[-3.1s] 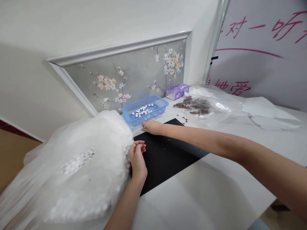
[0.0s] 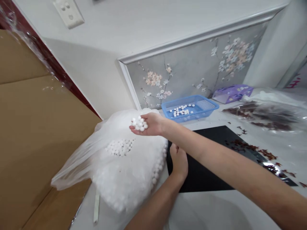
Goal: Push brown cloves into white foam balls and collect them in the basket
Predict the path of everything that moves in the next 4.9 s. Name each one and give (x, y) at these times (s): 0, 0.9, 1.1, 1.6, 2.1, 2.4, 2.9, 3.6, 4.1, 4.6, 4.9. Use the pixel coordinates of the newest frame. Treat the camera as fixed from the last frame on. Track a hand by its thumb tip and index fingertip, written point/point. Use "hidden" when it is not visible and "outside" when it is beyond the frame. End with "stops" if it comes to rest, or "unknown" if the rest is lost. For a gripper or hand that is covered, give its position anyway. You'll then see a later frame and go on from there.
handful of white foam balls: (139, 124) (200, 138) (200, 137) (196, 140) (193, 142) (195, 141) (201, 140) stops
white foam ball: hidden hidden hidden (190, 162) (190, 162) (190, 162) (190, 162) (190, 162) (199, 150) (200, 149) (205, 151)
left hand: (184, 143)/(186, 144) (182, 142)/(186, 142) (183, 140)/(185, 138) (187, 136)/(183, 131) (176, 135)/(180, 132) (176, 135)/(180, 133) (181, 135)/(182, 130) (182, 121)/(182, 120) (211, 152)/(203, 147) (213, 150)/(204, 146) (217, 153)/(211, 149)
right hand: (140, 118)/(134, 118) (199, 132)/(191, 133) (198, 131)/(192, 134) (184, 143)/(180, 136) (197, 202)/(184, 167) (195, 171)/(188, 155) (238, 130)/(229, 129) (231, 140)/(229, 140) (222, 142)/(220, 144) (227, 133)/(227, 136) (225, 138)/(222, 138)

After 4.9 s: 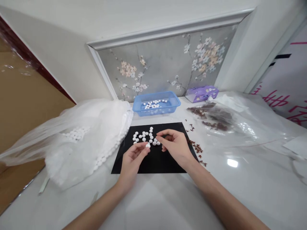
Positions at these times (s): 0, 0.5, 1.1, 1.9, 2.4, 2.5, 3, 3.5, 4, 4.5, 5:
white foam ball: (148, 146) (148, 145) (148, 146) (147, 146) (147, 147) (147, 147) (148, 147) (145, 145) (144, 147) (151, 152) (157, 157)
brown clove: (156, 135) (153, 135) (149, 142) (148, 144) (148, 145) (148, 145) hidden hidden hidden hidden hidden
left hand: (148, 148)/(147, 145) (148, 146)/(149, 145) (146, 146)/(150, 148) (145, 146)/(147, 148) (145, 146)/(147, 148) (145, 146)/(148, 149) (147, 145)/(148, 148) (144, 144)/(146, 140) (145, 144)/(148, 148) (153, 151)/(155, 154) (143, 154)/(145, 147)
right hand: (156, 136)/(157, 136) (157, 139)/(152, 137) (154, 146)/(147, 144) (150, 150)/(146, 142) (150, 148)/(146, 144) (151, 149)/(146, 145) (150, 149)/(145, 146) (178, 146)/(176, 145) (177, 145)/(172, 146) (177, 143)/(174, 146) (172, 137)/(167, 136)

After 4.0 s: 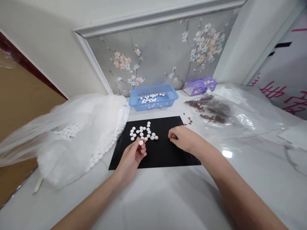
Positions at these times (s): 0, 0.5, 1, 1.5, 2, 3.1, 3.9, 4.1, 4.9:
white foam ball: (141, 142) (148, 147) (155, 151) stops
white foam ball: hidden hidden (129, 150) (132, 147) (145, 142) (144, 142) stops
brown clove: hidden hidden (164, 129) (157, 133) (148, 133) (145, 139) (145, 140) (144, 141) hidden
left hand: (142, 140)/(145, 143) (150, 146)/(152, 149) (140, 150)/(142, 143) (134, 149)/(138, 148) (143, 142)/(145, 141) (144, 143)/(146, 142) (141, 143)/(144, 143) stops
right hand: (175, 139)/(170, 141) (175, 137)/(171, 140) (170, 131)/(164, 131) (158, 134)/(158, 133) (156, 136)/(147, 135) (150, 142)/(144, 139) (147, 147)/(142, 139) stops

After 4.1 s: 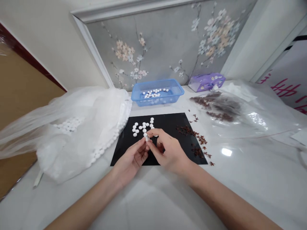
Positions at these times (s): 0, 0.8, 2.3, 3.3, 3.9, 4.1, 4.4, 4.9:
white foam ball: (147, 139) (146, 138) (150, 146) stops
left hand: (145, 139)/(148, 140) (144, 139)/(147, 139) (152, 149)/(152, 147) (146, 139)/(140, 135) (146, 137)/(146, 133) (147, 137)/(148, 134) (148, 139)/(148, 135) (147, 140)/(147, 136)
right hand: (151, 143)/(147, 135) (150, 142)/(147, 136) (161, 134)/(160, 135) (182, 127)/(178, 129) (154, 133)/(155, 131) (155, 134)/(158, 131) (152, 135)/(160, 134) (152, 136)/(161, 135)

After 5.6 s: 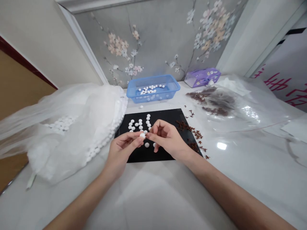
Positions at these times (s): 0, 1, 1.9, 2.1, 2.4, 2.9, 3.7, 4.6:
white foam ball: (142, 135) (142, 136) (144, 141) (145, 142) (144, 142) (141, 134) (143, 140) (143, 140)
white foam ball: hidden hidden hidden hidden hidden hidden (137, 138) (146, 139)
brown clove: hidden hidden hidden hidden hidden hidden (172, 116) (147, 132)
left hand: (142, 137)/(142, 134) (142, 138)/(142, 134) (144, 145)/(144, 142) (144, 146)/(146, 143) (144, 146)/(146, 143) (142, 136)/(142, 136) (139, 141)/(140, 139) (145, 140)/(145, 138)
right hand: (146, 134)/(156, 134) (147, 136)/(148, 136) (148, 143)/(151, 139) (149, 144)/(150, 140) (148, 144)/(150, 141) (181, 125)/(176, 124) (177, 118)/(172, 118) (151, 133)/(159, 130)

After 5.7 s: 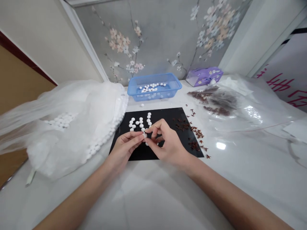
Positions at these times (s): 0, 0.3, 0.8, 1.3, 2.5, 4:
white foam ball: (145, 135) (145, 135) (144, 135) (144, 135) (142, 136) (136, 136)
right hand: (147, 141)/(156, 137) (148, 140)/(156, 139) (149, 140)/(158, 141) (147, 138)/(150, 134) (177, 119)/(169, 110) (170, 117)/(168, 120)

